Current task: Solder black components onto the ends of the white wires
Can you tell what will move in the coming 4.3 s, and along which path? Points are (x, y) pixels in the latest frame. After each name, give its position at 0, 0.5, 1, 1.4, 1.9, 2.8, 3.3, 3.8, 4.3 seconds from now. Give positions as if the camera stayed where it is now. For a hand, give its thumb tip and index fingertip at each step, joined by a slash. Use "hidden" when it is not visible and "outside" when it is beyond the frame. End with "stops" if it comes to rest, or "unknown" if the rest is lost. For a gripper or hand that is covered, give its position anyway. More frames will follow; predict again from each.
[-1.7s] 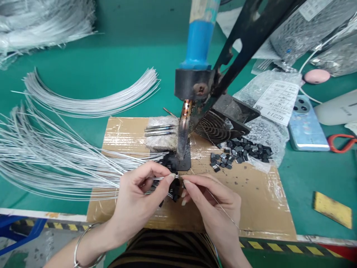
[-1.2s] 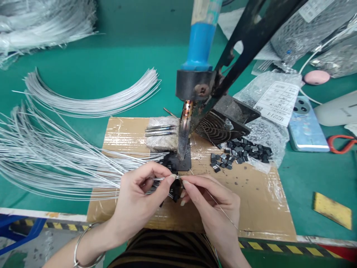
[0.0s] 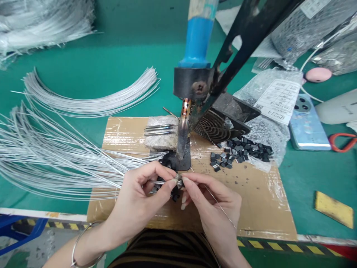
thin solder wire: (215, 200) (215, 203) (215, 206) (208, 201) (208, 195) (209, 196) (209, 198) (209, 200) (207, 201)
small bunch of white wires: (159, 182) (159, 181) (158, 173) (157, 169) stops
small black component: (181, 182) (183, 181) (181, 171) (180, 167) stops
left hand: (175, 181)/(174, 190) (177, 179)/(175, 187) (176, 173)/(174, 179) (174, 168)/(173, 173) (174, 165)/(172, 169) stops
right hand: (183, 182)/(182, 178) (196, 179)/(183, 172) (202, 183)/(202, 201) (191, 182)/(195, 194) (191, 177)/(196, 191) (192, 179)/(197, 193) (191, 179)/(196, 193) (191, 178)/(195, 193) (189, 178)/(192, 191)

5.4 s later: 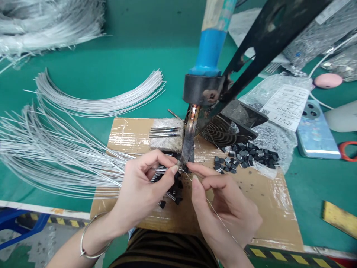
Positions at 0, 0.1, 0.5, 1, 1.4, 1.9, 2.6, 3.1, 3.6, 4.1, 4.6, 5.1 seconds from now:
thin solder wire: (211, 205) (211, 205) (211, 206) (210, 206) (210, 206) (208, 209) (207, 211) (207, 213) (207, 213) (207, 213) (240, 214) (267, 215)
small bunch of white wires: (161, 170) (161, 170) (161, 170) (160, 170) (160, 170) (160, 171) (160, 171) (160, 171) (161, 173) (160, 172) (150, 171) hidden
small black component: (185, 169) (185, 169) (185, 169) (185, 169) (185, 170) (185, 170) (185, 170) (184, 170) (185, 171) (184, 171) (177, 174) hidden
left hand: (178, 168)/(177, 175) (178, 170)/(177, 175) (179, 170)/(178, 177) (179, 168)/(179, 174) (180, 169)/(179, 174) (179, 171)/(178, 176) (179, 170)/(178, 176) (179, 171)/(179, 177) (178, 171)/(178, 177) (178, 171)/(177, 178) (164, 169)/(167, 171) (127, 112)/(125, 112)
right hand: (194, 181)/(196, 196) (193, 181)/(195, 195) (193, 181)/(194, 195) (192, 181)/(194, 194) (190, 182)/(192, 193) (191, 181)/(192, 191) (190, 181)/(190, 190) (191, 181)/(190, 191) (190, 180)/(189, 189) (190, 181)/(190, 192) unknown

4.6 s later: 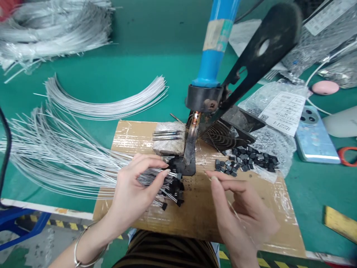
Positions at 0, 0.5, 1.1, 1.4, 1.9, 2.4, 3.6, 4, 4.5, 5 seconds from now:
thin solder wire: (240, 215) (267, 217) (268, 216) (267, 217) (267, 219) (259, 208) (209, 212) (207, 214) (223, 203) (211, 201)
small bunch of white wires: hidden (122, 114) (127, 102) (113, 100) (119, 101) (101, 160) (142, 182) (162, 191) (161, 182) (161, 184)
left hand: (166, 171)/(170, 172) (131, 115)/(130, 115) (128, 104)/(125, 105) (116, 102)/(114, 103) (124, 102)/(123, 106) (109, 165)/(97, 171) (150, 184)/(146, 194) (180, 191)/(173, 203) (177, 182)/(171, 191) (179, 185)/(172, 194)

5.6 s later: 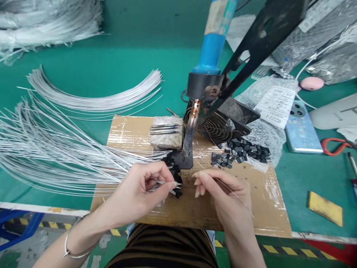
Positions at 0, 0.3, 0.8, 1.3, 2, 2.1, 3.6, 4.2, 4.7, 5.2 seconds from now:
thin solder wire: (229, 190) (212, 193) (208, 193) (209, 191) (207, 191) (207, 192) (206, 190) (212, 189) (210, 188) (207, 191)
left hand: (177, 184)/(170, 194) (178, 181)/(172, 188) (174, 179)/(168, 187) (176, 184)/(169, 192) (174, 179)/(170, 188) (175, 178)/(170, 187) (172, 177)/(170, 183) stops
right hand: (195, 177)/(192, 181) (189, 179)/(182, 176) (182, 183)/(178, 183) (182, 186)/(179, 191) (185, 181)/(180, 184) (184, 180)/(180, 183) (183, 178)/(179, 182) (184, 179)/(182, 186) (185, 177)/(180, 181) (185, 177)/(181, 180)

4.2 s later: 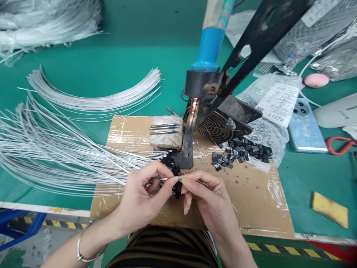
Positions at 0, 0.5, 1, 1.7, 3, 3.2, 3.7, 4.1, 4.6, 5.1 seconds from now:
thin solder wire: (212, 190) (210, 190) (207, 192) (266, 211) (221, 195) (221, 196) (222, 196) (218, 194) (214, 200) (213, 194)
small bunch of white wires: (162, 179) (162, 178) (162, 177) (161, 173) (164, 176) (164, 177) (164, 177) (164, 173) (163, 168) (162, 163)
small black component: hidden hidden hidden (230, 163) (187, 174) (185, 176) (185, 176) (187, 172) (186, 167) (185, 162)
left hand: (173, 179)/(170, 186) (173, 177)/(171, 184) (174, 177)/(172, 184) (175, 172)/(175, 176) (178, 176)/(178, 184) (179, 177)/(180, 184) (180, 176)/(180, 184) (180, 173)/(179, 180) (179, 167)/(180, 173) (180, 163)/(179, 167)
right hand: (184, 180)/(182, 187) (185, 178)/(180, 181) (185, 177)/(181, 180) (233, 165)/(235, 167) (189, 174)/(188, 170) (188, 175)/(186, 170) (187, 176)/(184, 170) (211, 178)/(198, 160) (202, 179)/(203, 193) (195, 176)/(200, 188)

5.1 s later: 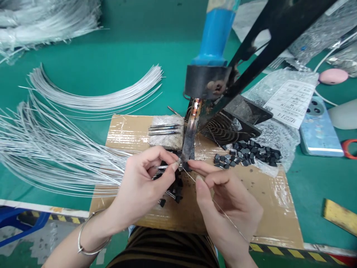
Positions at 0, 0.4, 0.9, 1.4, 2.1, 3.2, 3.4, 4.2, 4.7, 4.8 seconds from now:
thin solder wire: (215, 203) (215, 202) (215, 202) (215, 204) (213, 205) (213, 206) (213, 206) (213, 208) (209, 210) (209, 210)
right hand: (195, 181)/(201, 195) (196, 180)/(201, 196) (197, 180)/(202, 196) (195, 181)/(199, 196) (193, 181)/(195, 194) (193, 180)/(194, 192) (193, 180)/(194, 192) (191, 180)/(192, 191) (190, 180)/(190, 189) (190, 180)/(189, 188)

